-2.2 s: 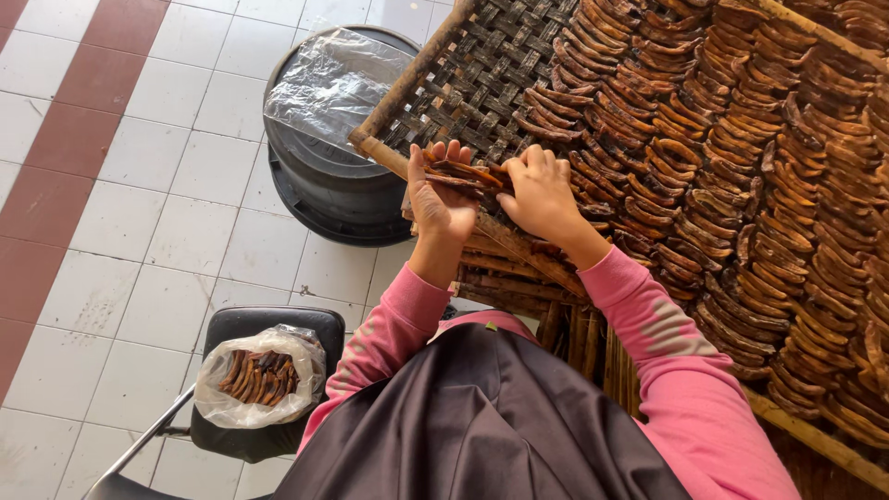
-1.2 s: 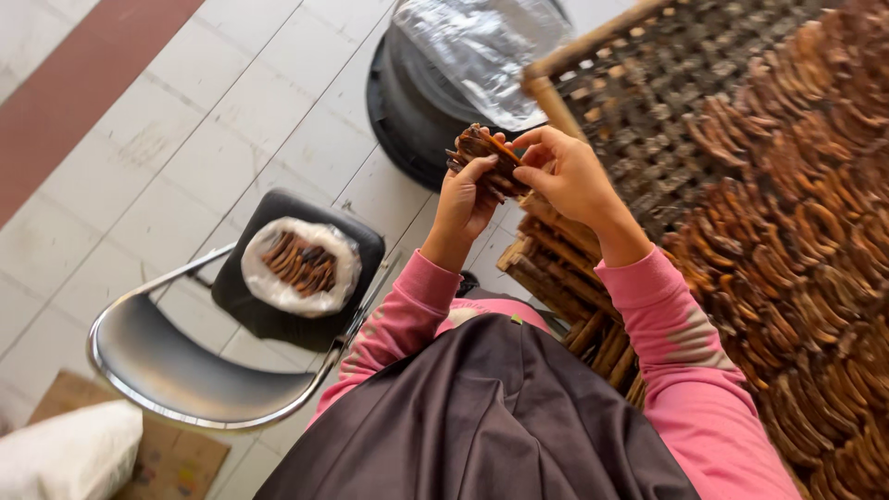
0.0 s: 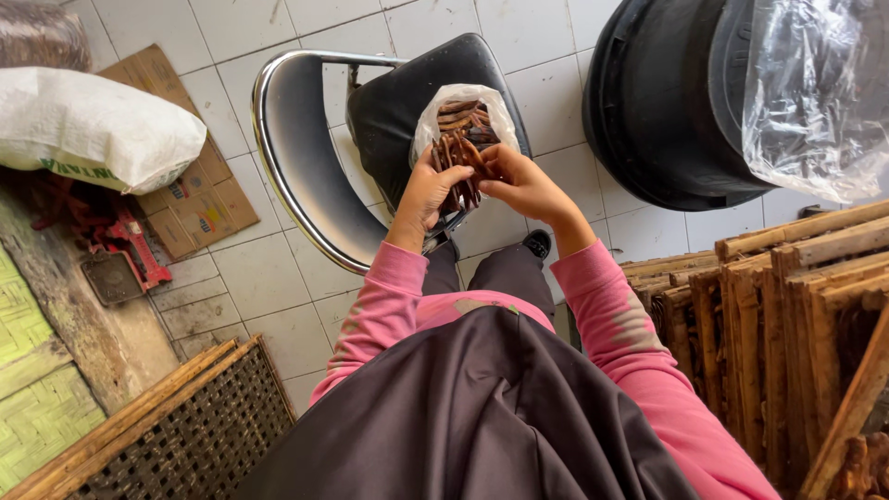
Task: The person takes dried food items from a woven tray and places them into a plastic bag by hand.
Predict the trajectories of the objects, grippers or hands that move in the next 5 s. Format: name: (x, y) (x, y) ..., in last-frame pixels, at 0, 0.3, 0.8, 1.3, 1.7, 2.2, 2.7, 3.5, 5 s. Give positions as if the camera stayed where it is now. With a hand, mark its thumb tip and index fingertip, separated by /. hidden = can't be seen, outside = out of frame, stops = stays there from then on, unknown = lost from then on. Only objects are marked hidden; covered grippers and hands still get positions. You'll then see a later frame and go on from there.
bunch of dried banana strips: (460, 169) (454, 182) (421, 185) (417, 182) (418, 180) (419, 181) (419, 175) (457, 154) (421, 158)
left hand: (467, 168)/(459, 145) (454, 180)/(458, 158) (448, 174)/(417, 180) (433, 181)/(418, 176) (434, 179)/(418, 173) (436, 180)/(417, 174) (416, 159)/(406, 148) (460, 154)/(446, 132) (429, 162)/(413, 136)
right hand: (480, 187)/(476, 164) (483, 182)/(475, 163) (458, 152)/(466, 144) (461, 179)/(455, 166) (458, 177)/(458, 165) (453, 177)/(452, 171) (454, 147)/(453, 145) (463, 144)/(461, 127) (454, 159)/(454, 149)

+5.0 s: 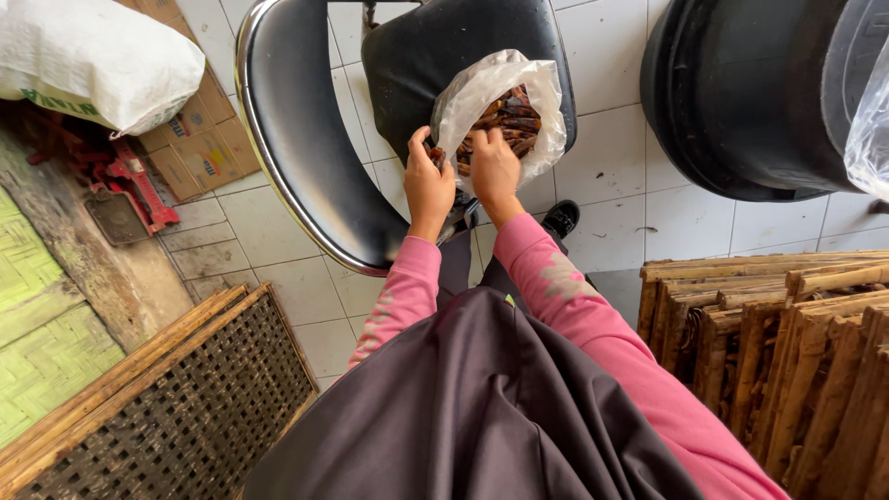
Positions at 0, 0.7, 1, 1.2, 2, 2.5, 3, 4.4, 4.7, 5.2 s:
bunch of dried banana strips: (435, 156) (426, 160) (471, 141) (478, 139) (418, 130) (447, 137) (452, 144) (480, 141) (459, 136) (416, 125)
left hand: (445, 159)/(425, 128) (452, 152)/(415, 129) (481, 145)/(455, 106) (486, 135)/(461, 96) (428, 148)/(403, 99) (458, 149)/(431, 98) (456, 138)/(441, 111) (481, 142)/(475, 116) (470, 137)/(464, 113) (417, 118)/(404, 101)
right hand: (476, 151)/(477, 139) (470, 147)/(469, 141) (487, 146)/(492, 124) (498, 158)/(497, 130) (476, 166)/(470, 158) (481, 163)/(477, 163) (518, 120)/(518, 114) (487, 137)/(487, 107) (492, 132)/(503, 107) (507, 127)/(519, 125)

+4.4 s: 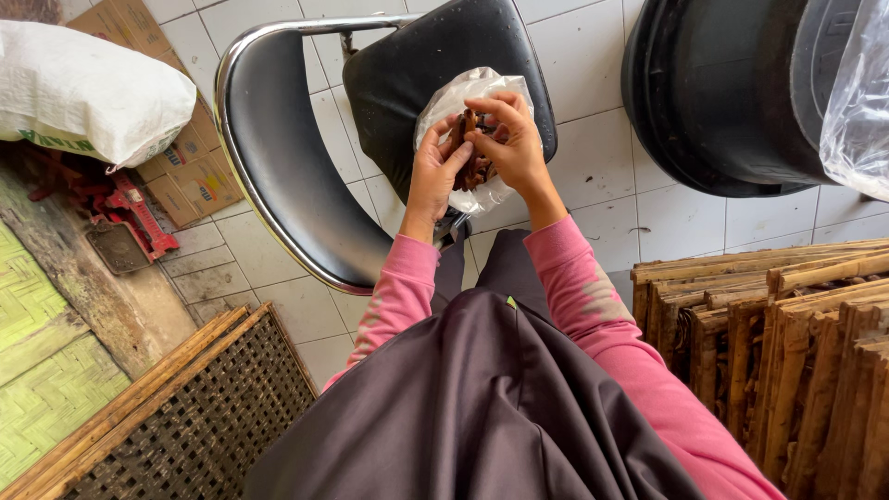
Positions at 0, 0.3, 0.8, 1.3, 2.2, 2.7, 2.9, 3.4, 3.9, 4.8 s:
bunch of dried banana strips: (465, 142) (445, 138) (402, 130) (413, 131) (430, 135) (429, 132) (395, 127) (416, 109) (431, 126) (420, 118)
left hand: (467, 143)/(460, 117) (456, 139)/(449, 115) (402, 122)/(389, 106) (418, 126)/(404, 106) (440, 134)/(436, 115) (427, 128)/(430, 112) (389, 113)/(393, 100) (422, 119)/(411, 89) (441, 135)/(433, 107) (432, 128)/(411, 95)
right hand: (472, 138)/(470, 108) (476, 133)/(486, 107) (494, 126)/(505, 124) (475, 136)/(478, 125) (475, 130)/(469, 121) (451, 153)/(457, 135) (466, 139)/(476, 126) (455, 138)/(448, 132) (473, 133)/(477, 118) (445, 123)/(436, 113)

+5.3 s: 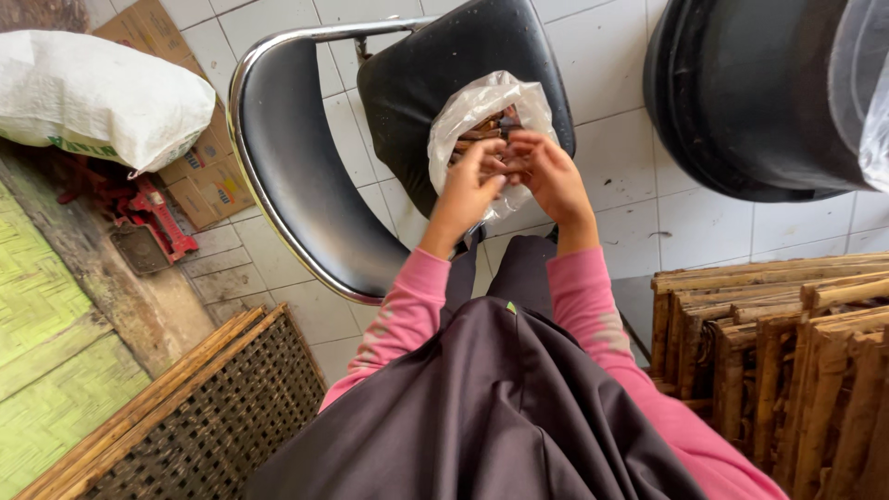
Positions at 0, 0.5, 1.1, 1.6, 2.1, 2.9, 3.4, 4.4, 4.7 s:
clear plastic bag of dried bananas: (490, 136) (493, 140) (496, 152) (484, 168) (479, 241) stops
left hand: (498, 181)/(500, 151) (491, 177)/(469, 152) (474, 193)/(414, 191) (449, 207)/(422, 189) (467, 195)/(397, 194) outside outside outside outside
right hand: (534, 148)/(518, 141) (497, 149)/(494, 138) (484, 154)/(478, 133) (534, 177)/(543, 179) (580, 253)/(589, 234) outside outside outside outside

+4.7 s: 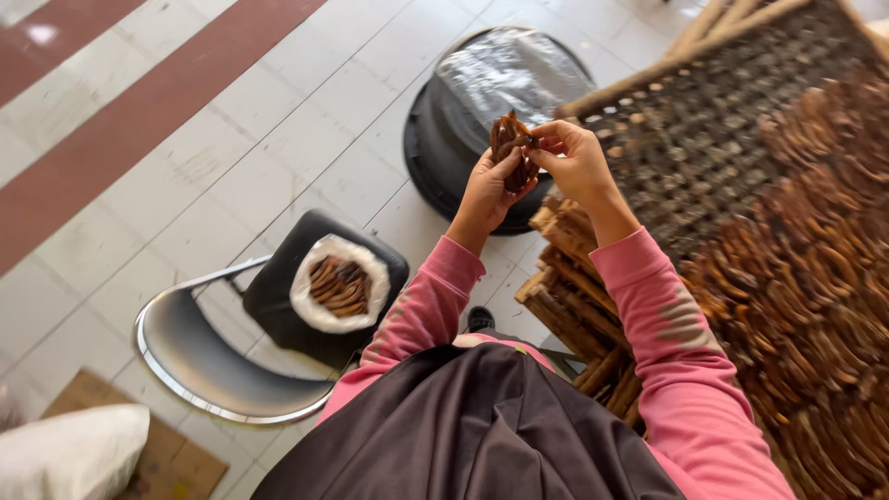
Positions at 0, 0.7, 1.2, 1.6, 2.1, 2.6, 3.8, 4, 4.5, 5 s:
clear plastic bag of dried bananas: (339, 285) (339, 285) (355, 297) (347, 285) (319, 252) stops
bunch of dried banana strips: (511, 150) (324, 304) (354, 320) (377, 332) (402, 346) (374, 302) (373, 303) stops
left hand: (516, 147)/(519, 141) (335, 300)/(317, 296) (428, 341)/(427, 330) (433, 340)/(428, 333) (400, 359)/(400, 345) (380, 305)/(377, 302) (373, 302)/(369, 299) stops
right hand: (529, 150)/(528, 136) (358, 290)/(361, 284) (390, 315)/(378, 314) (410, 319)/(413, 320) (405, 317)/(407, 317) (381, 289)/(377, 288) (399, 292)/(398, 283) (394, 310)/(394, 309) (413, 306)/(411, 306) (386, 298)/(379, 289)

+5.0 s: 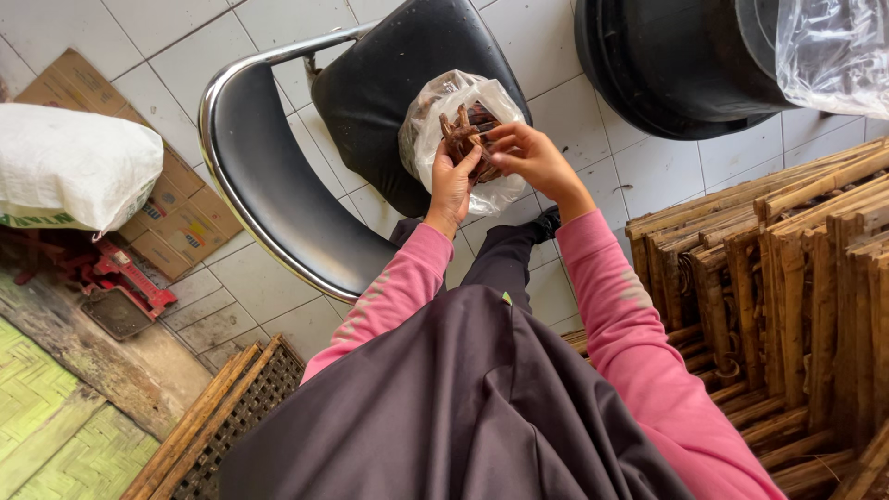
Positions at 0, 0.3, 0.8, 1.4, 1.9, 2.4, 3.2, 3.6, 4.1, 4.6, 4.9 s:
bunch of dried banana strips: (465, 142) (435, 132) (456, 142) (434, 133) (451, 139) (449, 140) (471, 129) (464, 127) (453, 120) (448, 131) (460, 136)
left hand: (473, 146)/(465, 131) (448, 138)/(441, 126) (470, 147)/(463, 136) (444, 127)/(448, 126) (451, 134)/(457, 126) (458, 140)/(455, 133) (494, 160)/(482, 117) (484, 130)/(479, 122) (477, 125)/(465, 113) (463, 125)/(456, 119) (457, 153)/(455, 142)
right hand: (497, 158)/(492, 138) (493, 163)/(484, 163) (488, 151)/(484, 143) (497, 119)/(487, 112) (486, 156)/(481, 151) (494, 122)/(468, 128) (485, 139)/(493, 131) (496, 145)/(493, 132) (499, 126)/(500, 122) (501, 117)/(500, 114) (468, 152)/(471, 141)

